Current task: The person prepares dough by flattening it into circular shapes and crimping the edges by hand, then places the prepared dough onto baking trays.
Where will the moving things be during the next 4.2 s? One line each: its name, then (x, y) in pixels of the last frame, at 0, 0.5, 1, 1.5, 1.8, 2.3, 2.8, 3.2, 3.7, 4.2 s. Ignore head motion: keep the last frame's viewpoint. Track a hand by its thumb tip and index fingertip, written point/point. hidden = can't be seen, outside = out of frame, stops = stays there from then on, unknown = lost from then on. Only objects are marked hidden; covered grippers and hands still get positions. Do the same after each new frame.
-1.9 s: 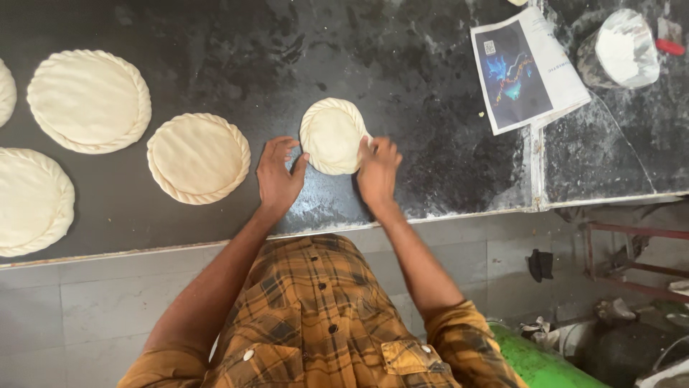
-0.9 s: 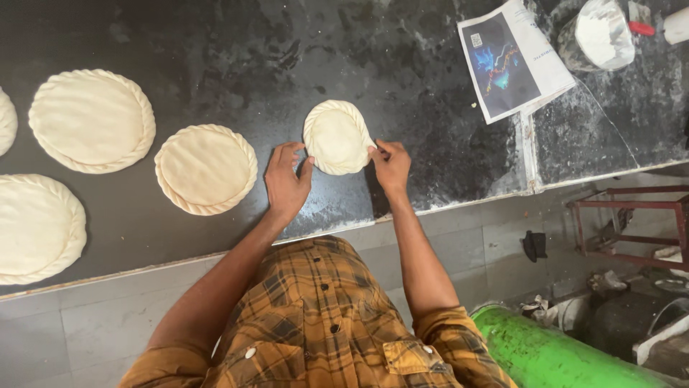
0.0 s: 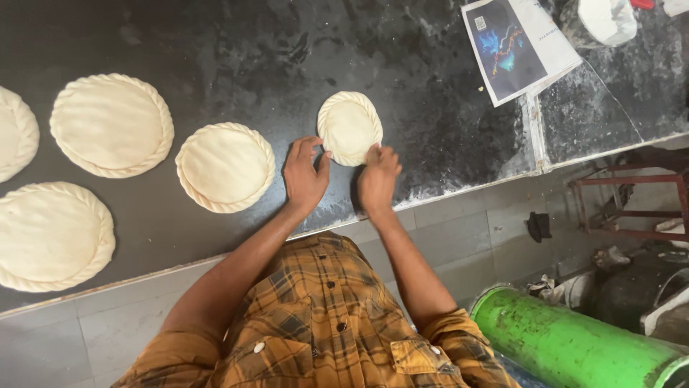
round dough with crimped edge: (350, 128) (346, 127) (347, 127) (346, 126) (348, 126) (351, 126) (353, 124) (358, 126) (362, 129) (358, 142)
left hand: (327, 153)/(320, 139) (323, 156)/(318, 142) (325, 157)/(320, 142) (325, 155)/(320, 142) (327, 155)/(322, 141) (330, 154)/(324, 140) (332, 153)/(327, 140) (327, 154)/(331, 142) (349, 173)/(347, 152) (351, 209)/(355, 150)
right hand: (370, 160)/(372, 148) (373, 152)/(376, 148) (371, 161)/(378, 158) (375, 161)/(371, 158) (366, 160)/(371, 162) (368, 156)/(366, 155) (364, 161)/(361, 163) (355, 158)/(348, 153) (373, 161)/(364, 149) (345, 201)/(365, 148)

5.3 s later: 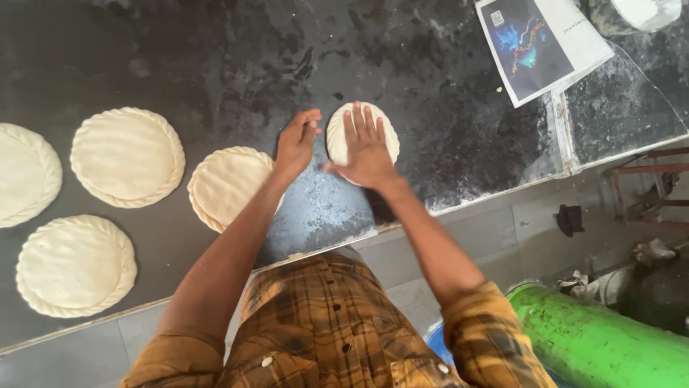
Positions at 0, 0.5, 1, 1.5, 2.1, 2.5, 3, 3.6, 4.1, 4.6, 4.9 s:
round dough with crimped edge: (363, 142) (373, 138) (370, 136) (366, 137) (375, 131) (374, 127) (375, 133) (404, 129) (448, 135) (304, 183) (257, 203)
left hand: (312, 120)/(317, 111) (316, 113)/(326, 113) (319, 101)/(329, 110) (323, 105)/(331, 112) (336, 102)/(340, 113) (332, 96)/(334, 110) (364, 113)/(343, 100) (396, 122)/(393, 106) (424, 143)/(407, 131) (290, 181)/(283, 172) (245, 200)/(246, 191)
right hand: (324, 173)/(351, 111) (313, 173)/(339, 113) (326, 190)/(358, 135) (362, 160)/(392, 112) (343, 157)/(367, 103) (336, 173)/(350, 116) (385, 112)/(393, 85) (411, 117)/(415, 98) (481, 84)/(448, 50) (326, 164)/(308, 143) (279, 179)/(263, 159)

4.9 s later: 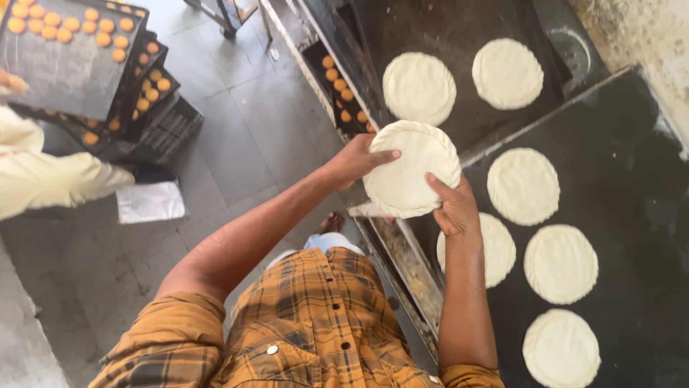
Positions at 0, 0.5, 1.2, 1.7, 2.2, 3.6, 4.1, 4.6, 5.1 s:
round dough with crimped edge: (411, 168) (332, 47) (354, 30) outside outside hidden hidden hidden hidden
round layered dough: outside outside outside outside outside outside outside outside (673, 352)
left hand: (400, 156)/(401, 152) (321, 43)/(319, 32) (301, 26)/(300, 2) (306, 45)/(305, 26) (378, 192)/(395, 182) (673, 163)/(661, 153) outside outside (549, 303)/(551, 265)
right hand: (428, 176)/(436, 154) (352, 56)/(358, 38) (317, 60)/(343, 21) (326, 28)/outside (370, 214)/(400, 198) outside outside outside (577, 326)/(587, 330)

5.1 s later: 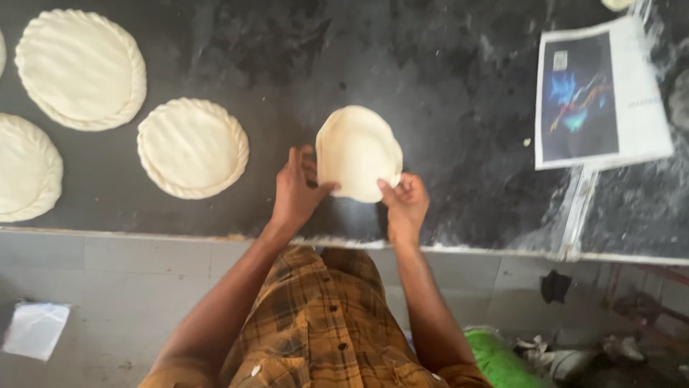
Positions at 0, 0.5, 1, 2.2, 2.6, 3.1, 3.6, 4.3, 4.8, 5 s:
round layered dough: (358, 153) (350, 201) (356, 203) (372, 212) (368, 209) (371, 208) (371, 201) (360, 201) (366, 203) (367, 203)
left hand: (338, 185)/(312, 149) (339, 236)/(339, 193) (356, 273)/(353, 232) (376, 204)/(376, 177) (378, 211)/(378, 178) (369, 222)/(367, 184) (363, 241)/(348, 199) (393, 197)/(391, 198) (354, 209)/(359, 198) (338, 220)/(344, 204)
right hand: (383, 181)/(392, 177) (343, 250)/(367, 211) (354, 281)/(367, 232) (378, 218)/(391, 182) (372, 221)/(390, 176) (387, 238)/(407, 193) (404, 217)/(421, 189) (392, 220)/(393, 210) (393, 216)/(400, 211) (389, 234)/(390, 222)

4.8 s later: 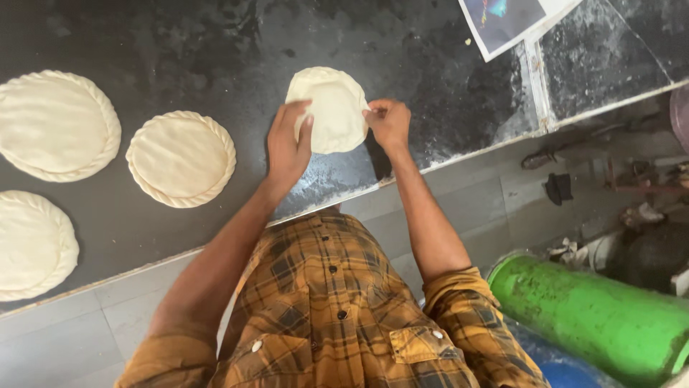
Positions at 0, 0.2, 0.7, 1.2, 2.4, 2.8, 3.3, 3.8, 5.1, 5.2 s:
round layered dough: (327, 110) (326, 108) (323, 108) (326, 111) (328, 105) (330, 103) (338, 109) (348, 112) (353, 111) (352, 108)
left hand: (307, 117)/(308, 103) (299, 137)/(296, 117) (299, 136)/(292, 116) (300, 137)/(295, 116) (304, 131)/(298, 111) (306, 130)/(301, 109) (346, 85)/(330, 61) (348, 106)/(344, 72) (317, 130)/(303, 123) (318, 129)/(304, 123)
right hand: (366, 113)/(372, 104) (367, 132)/(362, 118) (366, 119)/(367, 112) (366, 128)/(373, 120) (370, 136)/(370, 125) (353, 149)/(359, 132) (367, 116)/(381, 109) (359, 118)/(379, 104) (396, 98)/(391, 83) (391, 98)/(390, 83)

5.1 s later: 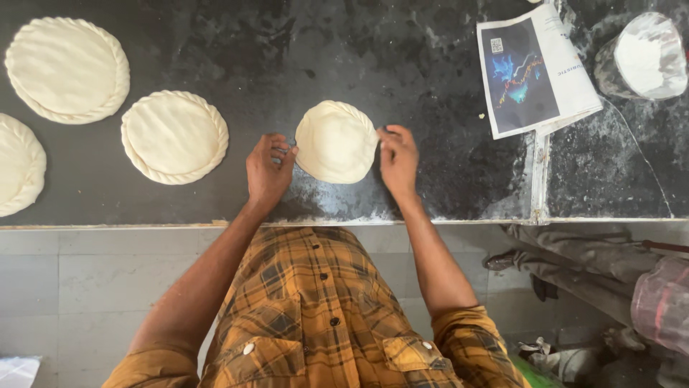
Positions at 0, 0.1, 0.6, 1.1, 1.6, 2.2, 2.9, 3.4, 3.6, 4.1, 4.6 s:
round layered dough: (336, 141) (336, 138) (333, 137) (329, 135) (331, 133) (330, 131) (331, 130) (327, 126) stops
left hand: (295, 148)/(283, 137) (296, 148)/(284, 137) (294, 147)/(284, 139) (291, 146)/(283, 138) (292, 144)/(285, 135) (292, 143)/(286, 135) (293, 142)/(288, 136) (291, 141)/(286, 133) (291, 139)/(286, 132) (292, 139)/(287, 132) (297, 129)/(290, 114)
right hand: (382, 143)/(381, 127) (378, 141)/(381, 127) (369, 155)/(365, 143) (367, 145)/(369, 139) (366, 151)/(372, 143) (365, 156)/(372, 148) (360, 161)/(367, 155) (357, 166)/(365, 160) (351, 161)/(355, 157) (345, 164)/(355, 162) (338, 169)/(342, 159)

